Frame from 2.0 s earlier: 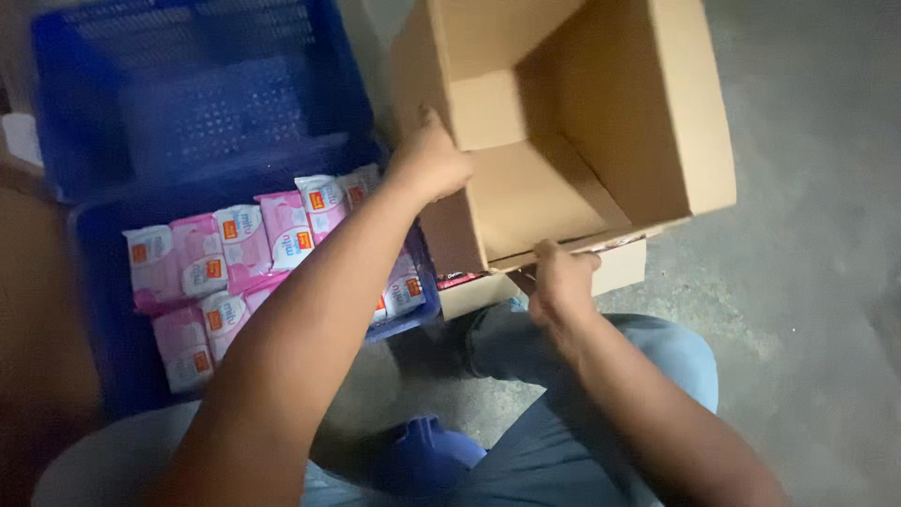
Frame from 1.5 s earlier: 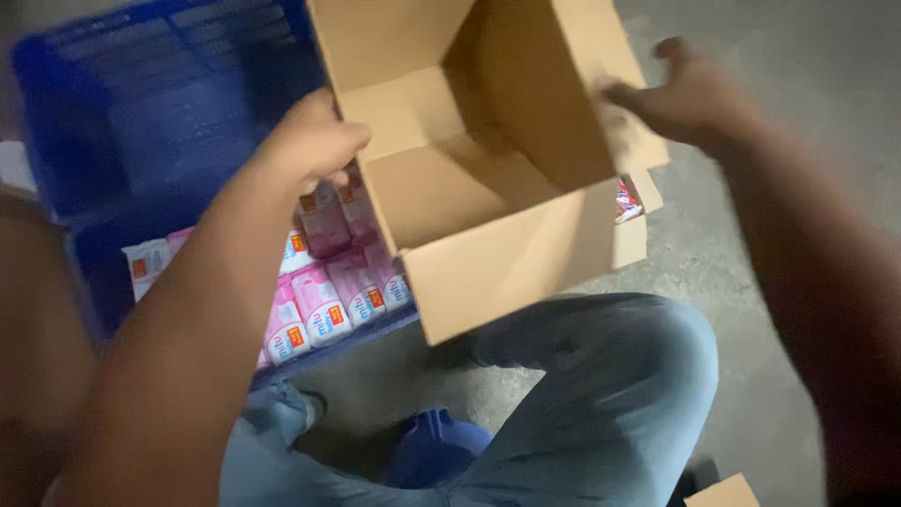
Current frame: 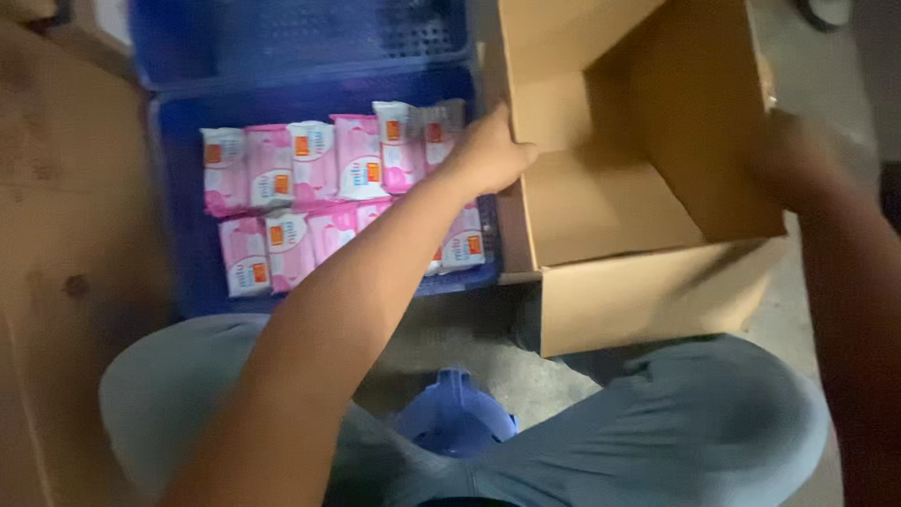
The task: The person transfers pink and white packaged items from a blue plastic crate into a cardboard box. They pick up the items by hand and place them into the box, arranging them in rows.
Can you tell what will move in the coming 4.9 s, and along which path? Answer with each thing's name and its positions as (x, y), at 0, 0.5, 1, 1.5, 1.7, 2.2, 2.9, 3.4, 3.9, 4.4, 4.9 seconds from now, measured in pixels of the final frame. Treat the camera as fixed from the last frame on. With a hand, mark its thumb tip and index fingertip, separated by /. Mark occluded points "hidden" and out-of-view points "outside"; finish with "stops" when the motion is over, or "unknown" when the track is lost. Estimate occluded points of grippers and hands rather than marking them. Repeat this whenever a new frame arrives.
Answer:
open cardboard box: (636, 148) (621, 159) (611, 148) (621, 143) (616, 148) (609, 144) (605, 157) (587, 153) (584, 163) (595, 161) (597, 158)
left hand: (538, 148)/(529, 122) (537, 165)/(515, 122) (530, 171)/(520, 140) (532, 173)/(516, 141) (534, 173)/(512, 143) (562, 272)/(542, 205) (530, 277)/(537, 218) (554, 247)/(575, 206) (535, 206)/(538, 210) (555, 201)/(552, 199) (565, 182)/(564, 184)
right hand: (764, 155)/(768, 156) (727, 168)/(736, 158) (719, 159)/(745, 131) (612, 270)/(615, 269) (612, 305)/(602, 263) (658, 154)/(647, 174) (601, 228)/(615, 213) (565, 262)/(558, 232) (525, 242)/(536, 250) (516, 258)/(525, 251) (558, 254)/(555, 241)

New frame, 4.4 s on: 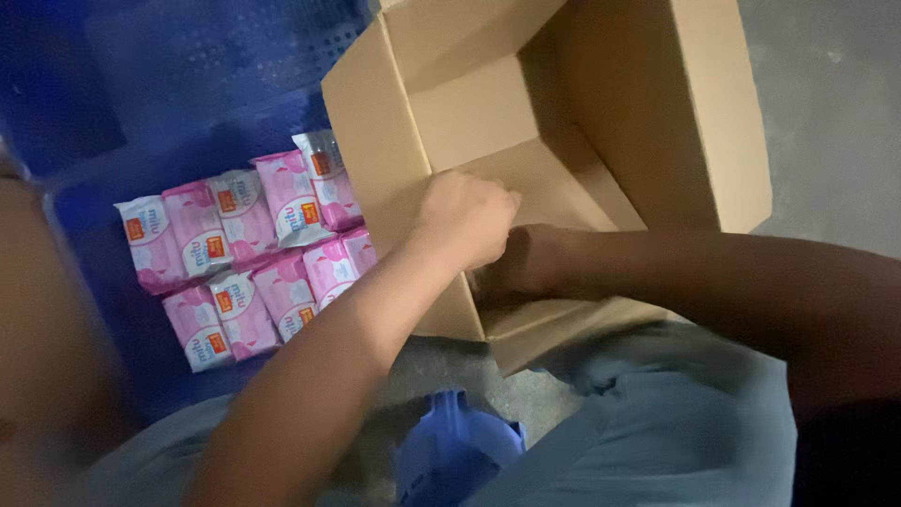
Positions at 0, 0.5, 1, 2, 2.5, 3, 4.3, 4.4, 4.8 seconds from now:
left hand: (497, 221)/(495, 218) (500, 202)/(503, 201) (497, 174)/(517, 158) (467, 207)/(476, 193) (197, 259)/(222, 236) (180, 295)/(189, 275) (217, 265)/(234, 270) (210, 267)/(225, 270) (207, 287)/(190, 283)
right hand: (470, 286)/(482, 271) (513, 276)/(511, 257) (569, 248)/(553, 224) (572, 304)/(560, 273) (554, 297)/(527, 245) (428, 301)/(431, 293) (236, 273)/(243, 262) (229, 291)/(237, 278) (253, 274)/(263, 256)

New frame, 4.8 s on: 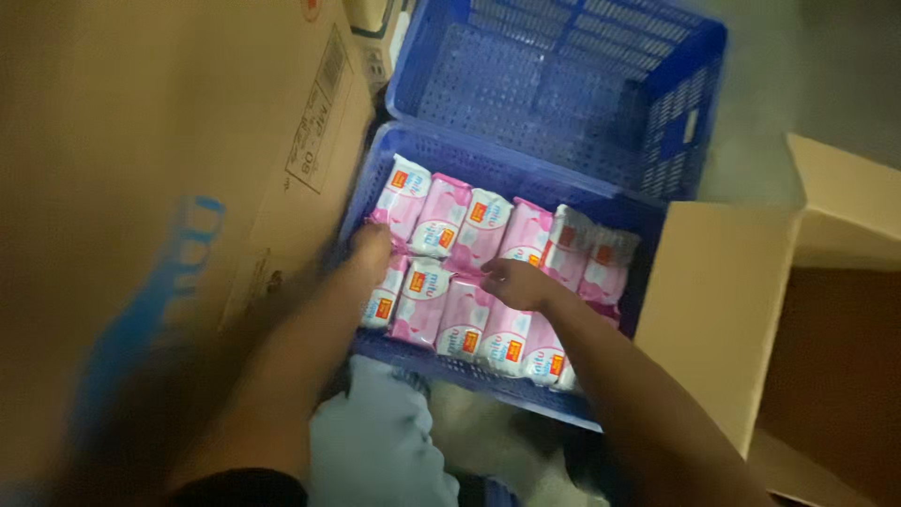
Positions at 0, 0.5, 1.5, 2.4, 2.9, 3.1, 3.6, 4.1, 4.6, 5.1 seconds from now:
pink and white wipes pack: (401, 199) (396, 194) (625, 411) (793, 321) (689, 290) (675, 282) (757, 303) stops
pink and white wipes pack: (441, 215) (441, 215) (441, 215) (441, 215) (441, 215) (441, 215) (441, 215) (441, 215) (440, 209) (590, 220)
left hand: (395, 254)/(384, 242) (398, 203)/(397, 209) (682, 343)/(695, 319) (771, 431)/(761, 395) (693, 402)/(707, 378) (653, 403)/(653, 385) (596, 303)/(590, 288) (425, 222)/(420, 214) (443, 226)/(421, 214) (558, 244)/(581, 176)
right hand: (480, 282)/(481, 270) (522, 305)/(518, 287) (611, 421)/(598, 314) (796, 324)/(785, 319) (706, 292)/(695, 287) (688, 280)/(682, 289) (830, 268)/(825, 258) (497, 320)/(491, 300) (487, 308)/(487, 292) (622, 257)/(613, 234)

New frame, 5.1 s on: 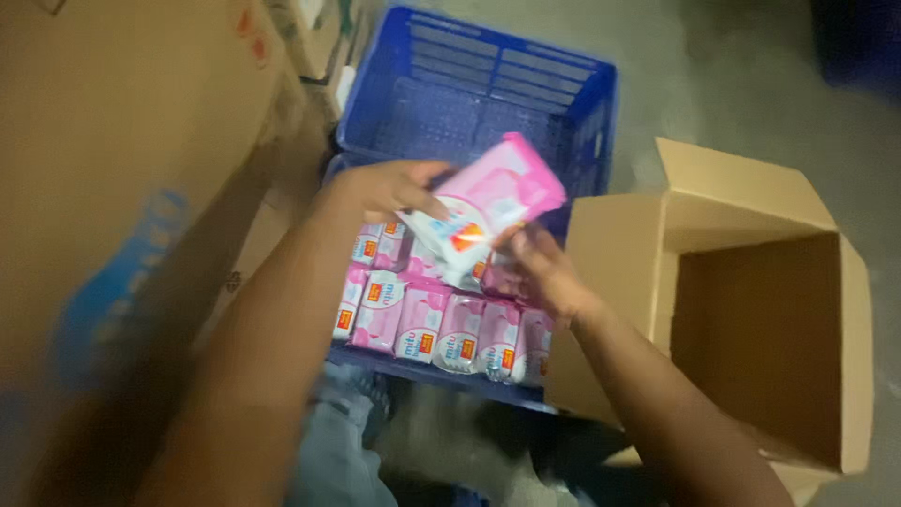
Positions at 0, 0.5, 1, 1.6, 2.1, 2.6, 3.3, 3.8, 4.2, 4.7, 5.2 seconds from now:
open cardboard box: (732, 321) (722, 325) (719, 331) (712, 324) (721, 321) stops
pink and white wipes pack: (483, 207) (793, 317) (704, 320) (637, 280) (658, 281) (650, 272) (662, 280) stops
pink and white wipes pack: (426, 239) (426, 239) (426, 239) (426, 239) (426, 239) (426, 239) (426, 239) (426, 239) (425, 242) (413, 225) (633, 240)
left hand: (454, 225)/(474, 174) (662, 347)/(637, 283) (656, 366)/(640, 278) (663, 362)/(634, 287) (663, 366)/(639, 292) (659, 361)/(642, 285) (601, 357)/(566, 343) (411, 225)/(410, 230) (425, 253)/(420, 248) (413, 231)/(398, 225) (609, 268)/(605, 207)
right hand: (515, 237)/(517, 225) (781, 321)/(773, 292) (709, 329)/(695, 321) (635, 283)/(641, 280) (677, 302)/(635, 311) (659, 288)/(646, 304) (638, 318)/(626, 286) (534, 353)/(531, 323) (531, 352)/(525, 316) (551, 333)/(546, 297) (663, 295)/(670, 246)

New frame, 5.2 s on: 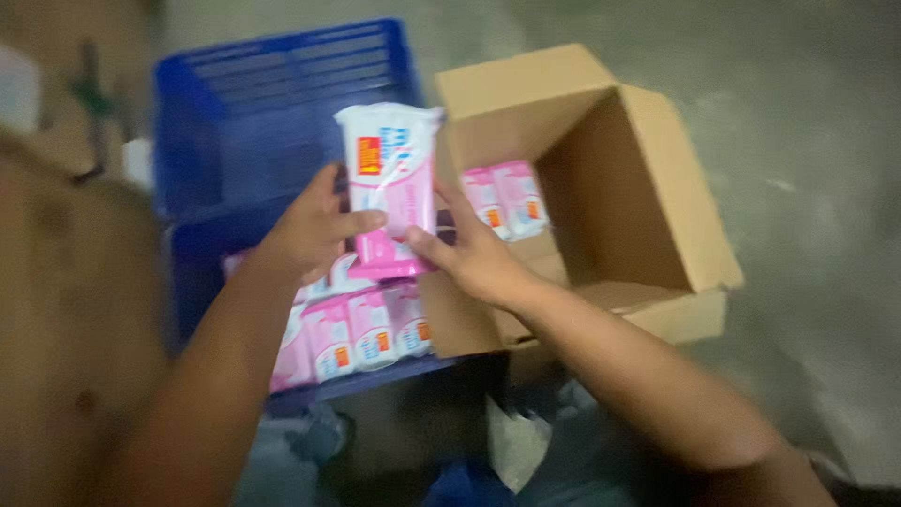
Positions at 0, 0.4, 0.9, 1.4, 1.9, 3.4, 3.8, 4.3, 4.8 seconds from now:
open cardboard box: (577, 211) (577, 211) (559, 216) (558, 216) (562, 214) (576, 213) (569, 202) stops
pink and white wipes pack: (390, 190) (510, 191) (580, 204) (554, 189) (554, 200) hidden (544, 185) stops
pink and white wipes pack: (348, 255) (348, 255) (348, 255) (348, 255) (348, 255) (348, 255) (348, 255) (348, 255) (325, 249)
left hand: (387, 223)/(371, 170) (462, 222)/(443, 190) (484, 267)/(460, 209) (490, 270)/(465, 215) (492, 268)/(468, 210) (472, 284)/(466, 241) (323, 282)/(330, 270) (336, 262)/(327, 253) (329, 258)/(313, 255)
right hand: (394, 231)/(423, 179) (492, 203)/(505, 170) (567, 209)/(595, 201) (553, 193)/(565, 196) (556, 226)/(544, 235) (458, 160)/(463, 170) (414, 383)/(390, 347) (438, 370)/(413, 329) (443, 362)/(415, 322)

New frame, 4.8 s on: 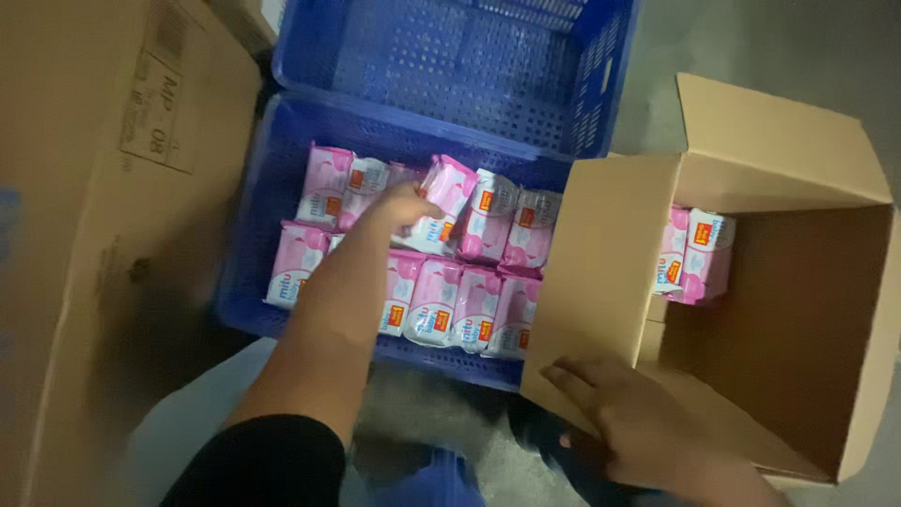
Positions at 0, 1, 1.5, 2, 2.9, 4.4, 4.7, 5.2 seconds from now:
open cardboard box: (753, 289) (753, 289) (719, 304) (701, 300) (725, 308) (744, 302) stops
pink and white wipes pack: (439, 204) (718, 355) (763, 311) (628, 241) (658, 225) (666, 244) stops
left hand: (442, 217)/(426, 205) (722, 362)/(679, 321) (670, 382)/(677, 288) (648, 378)/(643, 284) (649, 372)/(654, 277) (461, 234)/(460, 216) (488, 224)/(486, 210) (487, 218)/(473, 203)
right hand: (564, 439)/(544, 371) (697, 435)/(726, 302) (760, 320)/(760, 316) (627, 252)/(634, 231) (611, 282)/(635, 211) (592, 368)/(600, 338) (590, 356)/(590, 335) (590, 371)/(588, 330)

